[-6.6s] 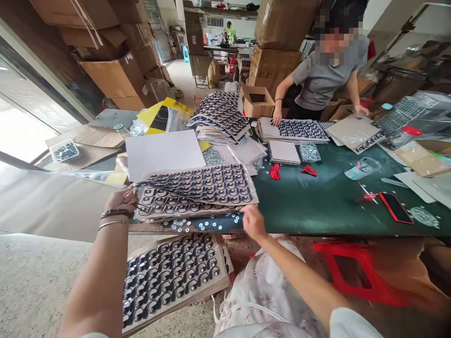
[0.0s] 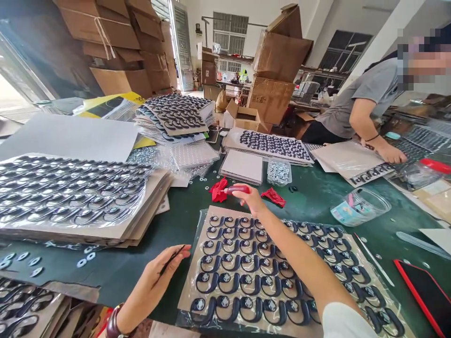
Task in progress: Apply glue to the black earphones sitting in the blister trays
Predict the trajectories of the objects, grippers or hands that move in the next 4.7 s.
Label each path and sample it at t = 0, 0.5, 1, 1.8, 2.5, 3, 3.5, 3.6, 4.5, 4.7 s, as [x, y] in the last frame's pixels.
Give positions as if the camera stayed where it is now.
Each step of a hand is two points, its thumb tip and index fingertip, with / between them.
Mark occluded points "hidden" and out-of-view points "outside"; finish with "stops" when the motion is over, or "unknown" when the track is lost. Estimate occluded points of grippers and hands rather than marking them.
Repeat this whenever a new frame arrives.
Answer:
red glue bottle: [240, 190] [241, 177] [233, 191] [227, 198] [231, 195] [238, 183] [243, 179] [251, 176] [237, 193] [236, 194]
black tweezers: [171, 260] hidden hidden [210, 221] [205, 236] [211, 193] [215, 183] [210, 185] [205, 229] [205, 230]
left hand: [181, 256]/[188, 246] [203, 219]/[212, 208] [211, 228]/[217, 220] [215, 228]/[219, 224] [213, 228]/[218, 223] [214, 194]/[215, 194] [220, 185]/[214, 192] [218, 186]/[212, 192] [209, 232]/[214, 222] [211, 230]/[216, 221]
right hand: [235, 192]/[235, 187] [243, 173]/[237, 184] [229, 183]/[229, 195] [217, 200]/[222, 205] [221, 196]/[224, 201] [229, 183]/[232, 188] [244, 171]/[238, 180] [250, 169]/[243, 179] [230, 191]/[230, 198] [228, 192]/[229, 199]

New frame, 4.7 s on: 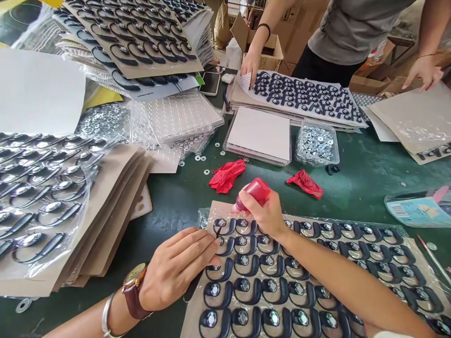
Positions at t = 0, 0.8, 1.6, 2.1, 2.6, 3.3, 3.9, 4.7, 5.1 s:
red glue bottle: [254, 194] [248, 202] [248, 202] [249, 203] [250, 204] [244, 210] [244, 223] [243, 222] [247, 223]
black tweezers: [203, 263] [204, 270] [200, 264] [193, 260] [188, 257] [185, 229] [191, 298] [201, 272] [203, 272]
left hand: [213, 259]/[221, 246] [218, 260]/[223, 248] [214, 254]/[221, 245] [210, 248]/[219, 241] [208, 243]/[218, 239] [203, 225]/[209, 226] [209, 287]/[214, 274] [209, 284]/[217, 272] [209, 282]/[215, 269]
right hand: [241, 193]/[241, 200] [231, 207]/[236, 205] [231, 208]/[237, 205] [232, 208]/[238, 209] [231, 210]/[238, 206] [226, 222]/[232, 212] [225, 234]/[231, 224] [224, 232]/[232, 224] [227, 231]/[234, 222]

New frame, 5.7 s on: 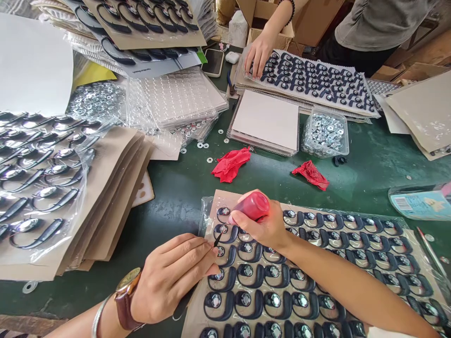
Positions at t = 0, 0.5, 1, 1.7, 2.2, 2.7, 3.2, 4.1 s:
red glue bottle: [252, 207] [253, 208] [253, 210] [257, 227] [247, 241] [251, 237] [248, 232] [251, 236]
black tweezers: [201, 268] [191, 279] [182, 266] [183, 330] [193, 333] [191, 335] [191, 335] [173, 303]
left hand: [212, 266]/[220, 257] [209, 262]/[219, 255] [206, 252]/[215, 249] [207, 301]/[216, 286] [209, 310]/[217, 292] [211, 305]/[217, 291] [212, 304]/[218, 289] [200, 278]/[210, 280]
right hand: [233, 213]/[238, 209] [233, 215]/[239, 215] [234, 216]/[239, 215] [236, 236]/[242, 226] [224, 257]/[232, 239] [229, 247]/[237, 234] [227, 244]/[236, 234] [230, 245]/[234, 242]

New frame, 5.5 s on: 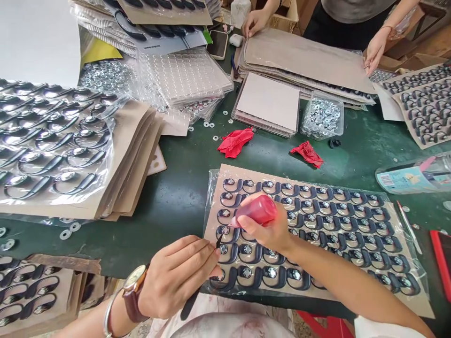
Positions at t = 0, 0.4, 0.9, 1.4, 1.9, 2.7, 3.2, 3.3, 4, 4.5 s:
red glue bottle: [256, 211] [250, 216] [251, 214] [256, 210] [254, 211] [256, 211] [256, 213] [258, 209] [250, 240] [252, 236]
black tweezers: [197, 289] [209, 297] [208, 296] [206, 293] [206, 293] [196, 283] [187, 265] [190, 297] [198, 333] [192, 318]
left hand: [217, 271]/[223, 259] [220, 277]/[225, 265] [220, 273]/[225, 263] [220, 272]/[225, 262] [221, 271]/[224, 261] [215, 263]/[222, 256] [210, 251]/[218, 250] [212, 274]/[220, 265] [217, 307]/[221, 291] [213, 295]/[222, 289]
right hand: [238, 221]/[242, 211] [230, 227]/[236, 214] [231, 224]/[241, 216] [238, 214]/[242, 211] [234, 218]/[240, 216] [237, 217]/[242, 218] [237, 226]/[243, 219] [240, 228]/[245, 224] [229, 250]/[237, 243] [233, 244]/[239, 239]

